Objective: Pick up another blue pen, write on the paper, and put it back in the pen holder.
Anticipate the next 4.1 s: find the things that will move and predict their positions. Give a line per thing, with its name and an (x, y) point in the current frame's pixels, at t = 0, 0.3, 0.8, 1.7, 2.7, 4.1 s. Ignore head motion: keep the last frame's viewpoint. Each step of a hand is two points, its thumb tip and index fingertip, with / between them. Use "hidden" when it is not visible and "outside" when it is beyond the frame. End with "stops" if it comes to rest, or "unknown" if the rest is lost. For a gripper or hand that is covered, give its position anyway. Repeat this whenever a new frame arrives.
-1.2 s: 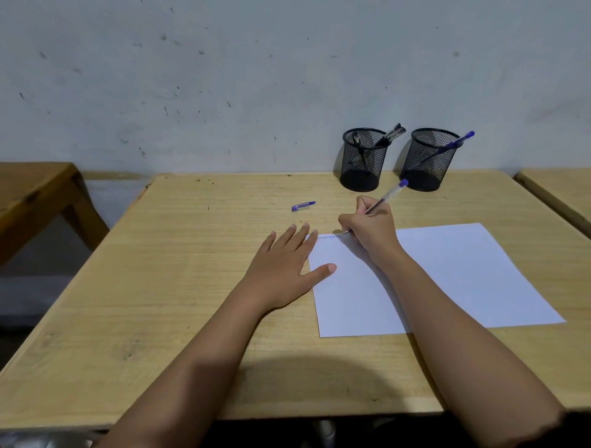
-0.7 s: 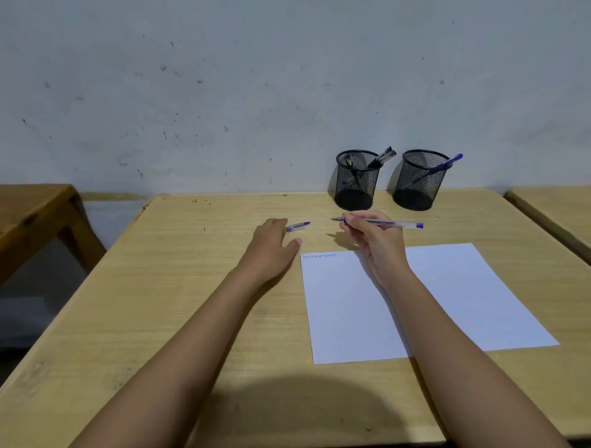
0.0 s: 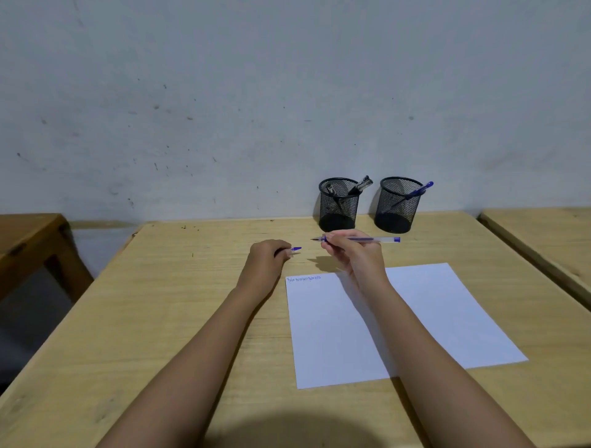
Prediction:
blue ballpoint pen with clear barrel: (357, 239) (370, 235) (378, 236) (377, 240) (396, 239) (415, 189)
blue and clear pen cap: (290, 250) (309, 243) (326, 243) (335, 246) (392, 211) (429, 174)
left hand: (288, 249)/(291, 250) (307, 243)/(313, 241) (320, 247)/(324, 238) (328, 243)/(330, 239) (388, 193)/(388, 187) (415, 206)/(394, 185)
right hand: (327, 236)/(328, 235) (335, 236)/(338, 236) (341, 244)/(343, 236) (341, 249)/(342, 239) (390, 256)/(392, 244) (416, 181)/(415, 178)

